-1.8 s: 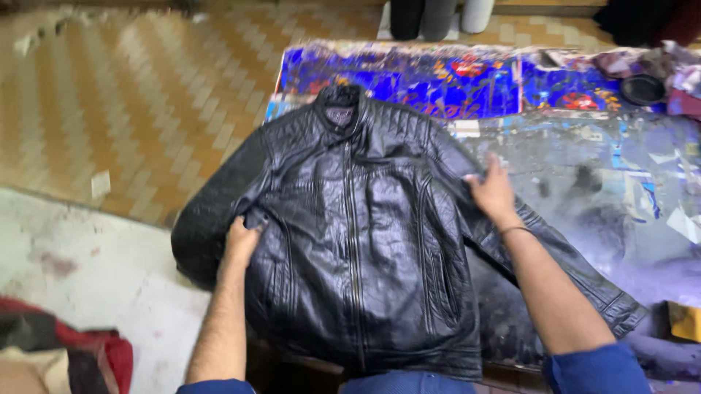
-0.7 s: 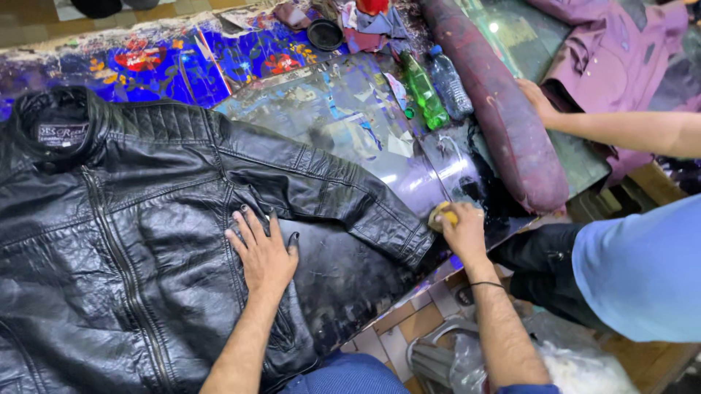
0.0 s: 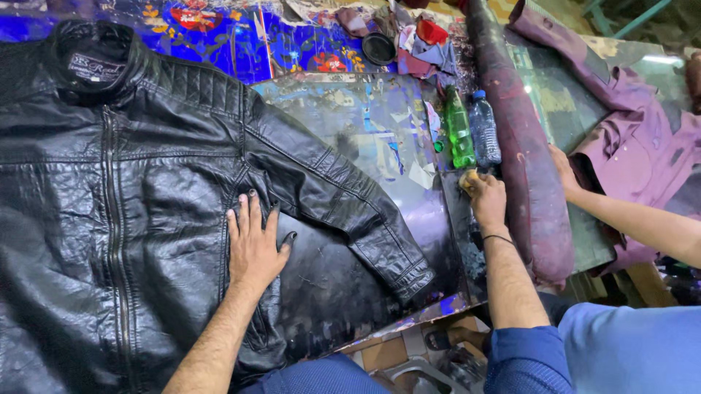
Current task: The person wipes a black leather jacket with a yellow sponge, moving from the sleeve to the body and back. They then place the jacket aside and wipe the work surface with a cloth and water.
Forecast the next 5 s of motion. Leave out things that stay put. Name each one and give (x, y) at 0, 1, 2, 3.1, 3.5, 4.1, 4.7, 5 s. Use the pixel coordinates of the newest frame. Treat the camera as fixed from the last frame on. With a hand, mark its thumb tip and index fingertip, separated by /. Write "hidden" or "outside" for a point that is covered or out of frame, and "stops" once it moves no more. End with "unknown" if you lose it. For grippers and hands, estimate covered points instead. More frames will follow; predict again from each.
black leather jacket: (115, 213) (115, 213) (115, 213) (115, 213) (115, 213) (149, 230) (141, 236) (145, 214)
yellow sponge: (470, 181) (477, 237) (182, 80) (184, 125) (121, 198) (122, 282) (163, 281) (248, 129)
left hand: (287, 245)/(273, 207) (265, 262)/(269, 229) (146, 217)/(128, 187) (128, 214)/(88, 187) (152, 357)/(137, 332) outside outside outside/(198, 393)
right hand: (470, 181)/(468, 173) (476, 231)/(483, 224) (197, 95)/(188, 89) (206, 151)/(193, 143) (147, 176)/(157, 174) (146, 265)/(144, 265) (202, 269)/(194, 272) (285, 142)/(263, 133)

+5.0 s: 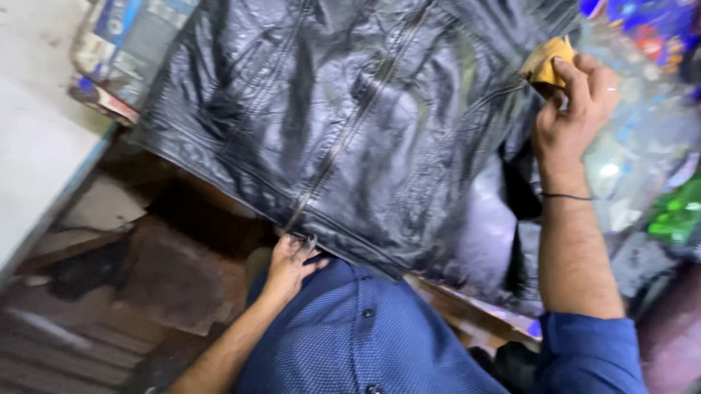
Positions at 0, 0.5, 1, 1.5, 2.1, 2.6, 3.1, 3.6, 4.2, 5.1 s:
black leather jacket: (386, 71) (378, 77) (371, 86) (357, 107) (350, 125) (374, 89) (388, 81) (445, 49) (411, 71) (411, 71)
yellow sponge: (548, 62) (448, 131) (395, 194) (480, 148) (461, 220) (494, 252) (462, 255) (480, 269) (485, 299) (411, 233)
left hand: (309, 240)/(307, 233) (322, 237)/(325, 232) (321, 232)/(325, 228) (337, 248)/(342, 241) (331, 258)/(333, 261) (448, 117)/(470, 102) (531, 6)/outside (504, 75)/(536, 56) (252, 167)/(286, 168) (256, 193)/(298, 177)
right hand: (554, 97)/(551, 75) (490, 124)/(485, 117) (435, 183)/(430, 176) (451, 192)/(452, 182) (463, 240)/(465, 233) (486, 265)/(504, 264) (465, 265)/(475, 262) (480, 281)/(491, 280) (480, 300)/(498, 305) (434, 254)/(438, 245)

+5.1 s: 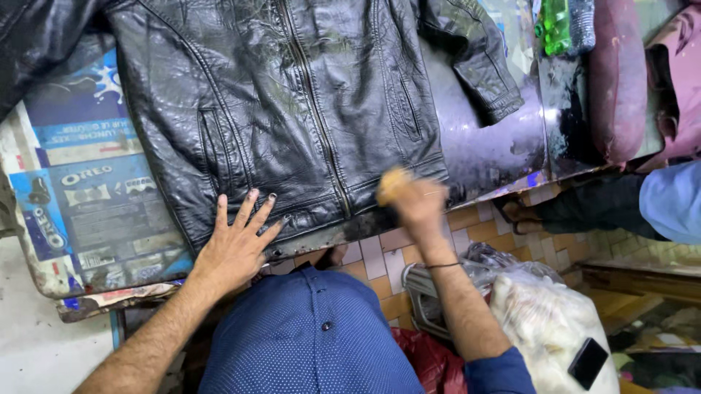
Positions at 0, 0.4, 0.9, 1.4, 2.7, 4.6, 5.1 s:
black leather jacket: (305, 71) (305, 71) (305, 71) (305, 71) (278, 60) (266, 20) (267, 18)
yellow sponge: (394, 186) (408, 174) (372, 209) (421, 185) (261, 193) hidden outside
left hand: (264, 257)/(283, 218) (267, 258)/(286, 219) (267, 258)/(284, 222) (223, 263)/(215, 232) (233, 242)/(196, 218) (213, 277)/(193, 260) (215, 278)/(199, 264)
right hand: (422, 186)/(419, 178) (415, 185)/(409, 178) (409, 199)/(403, 192) (396, 200)/(394, 190) (283, 176)/(272, 183) unknown

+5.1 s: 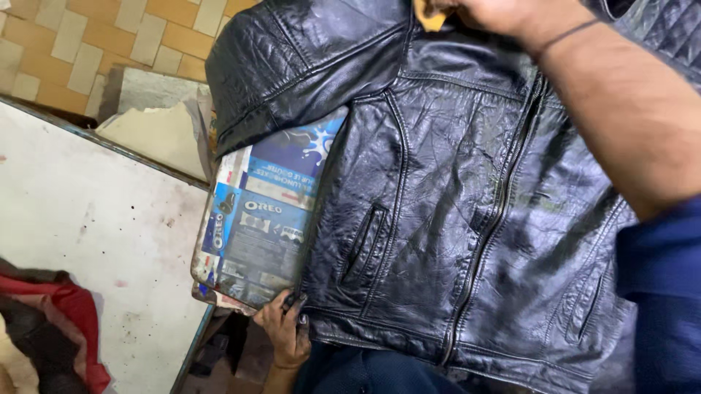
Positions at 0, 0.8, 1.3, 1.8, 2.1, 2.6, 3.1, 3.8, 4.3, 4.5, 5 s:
black leather jacket: (509, 170) (502, 180) (509, 170) (506, 172) (502, 179) (501, 179) (493, 186) (489, 206) (499, 203) (494, 205) (499, 209)
yellow sponge: (430, 14) (394, 62) (475, 48) (572, 32) (548, 154) (487, 334) outside (496, 374) outside (612, 393) outside
left hand: (305, 319)/(300, 296) (299, 322)/(294, 299) (303, 324)/(296, 298) (300, 319)/(291, 288) (298, 307)/(292, 277) (302, 292)/(286, 259) (297, 288)/(293, 249) (303, 284)/(299, 252) (305, 290)/(299, 253) (301, 278)/(298, 244) (300, 283)/(320, 287)
right hand: (453, 29)/(447, 29) (405, 67)/(402, 61) (447, 43)/(433, 41) (562, 53)/(541, 41) (544, 174)/(528, 164) (489, 331)/(479, 317) outside (500, 371)/(499, 360) outside outside/(622, 389) outside/(624, 389)

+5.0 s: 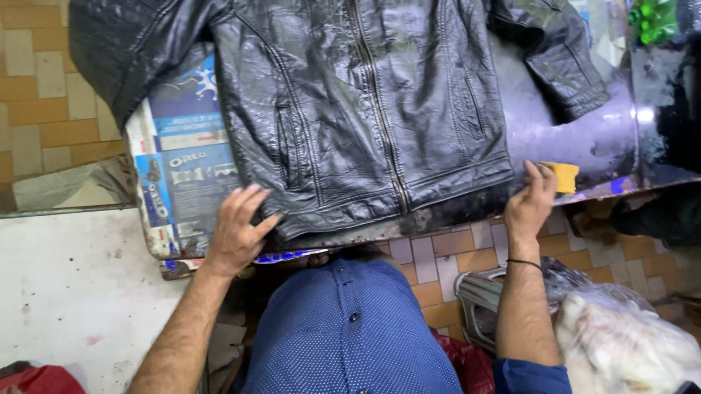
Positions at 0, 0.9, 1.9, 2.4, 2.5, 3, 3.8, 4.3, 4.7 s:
black leather jacket: (370, 71) (357, 33) (354, 31) (363, 55) (366, 55) (362, 50) (358, 42) (354, 40) (333, 34)
left hand: (261, 228)/(277, 216) (239, 138)/(239, 151) (231, 150)/(233, 136) (203, 144)/(205, 137) (195, 132)/(198, 123) (64, 95)/(89, 76) (277, 169)/(291, 154) (250, 92)/(228, 85) (292, 103)/(248, 74)
right hand: (532, 185)/(533, 159) (498, 92)/(499, 113) (515, 93)/(503, 106) (536, 103)/(513, 102) (525, 92)/(507, 97) (562, 65)/(534, 77) (495, 117)/(484, 106) (478, 0)/outside outside

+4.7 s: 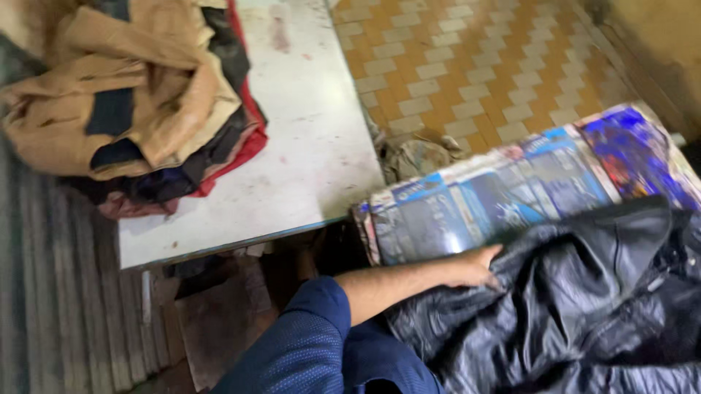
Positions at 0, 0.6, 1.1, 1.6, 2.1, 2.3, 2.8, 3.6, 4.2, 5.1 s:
black leather jacket: (580, 317) (460, 141) (278, 118) (287, 128) (272, 126) (271, 127) (267, 123) (260, 118) hidden hidden
left hand: (504, 291)/(512, 248) (356, 178)/(351, 133) (256, 189)/(232, 174) (282, 176)/(271, 169) (102, 162)/(125, 134) (262, 171)/(259, 166) (336, 164)/(329, 143) (348, 192)/(351, 178) (486, 344)/(502, 327) (470, 331)/(486, 315)
right hand: (673, 342)/(665, 340) (580, 139)/(588, 128) (431, 189)/(452, 170) (418, 230)/(428, 213) (422, 232)/(431, 221) (432, 250)/(443, 244) (421, 275)/(434, 270) (405, 279)/(419, 272) outside outside

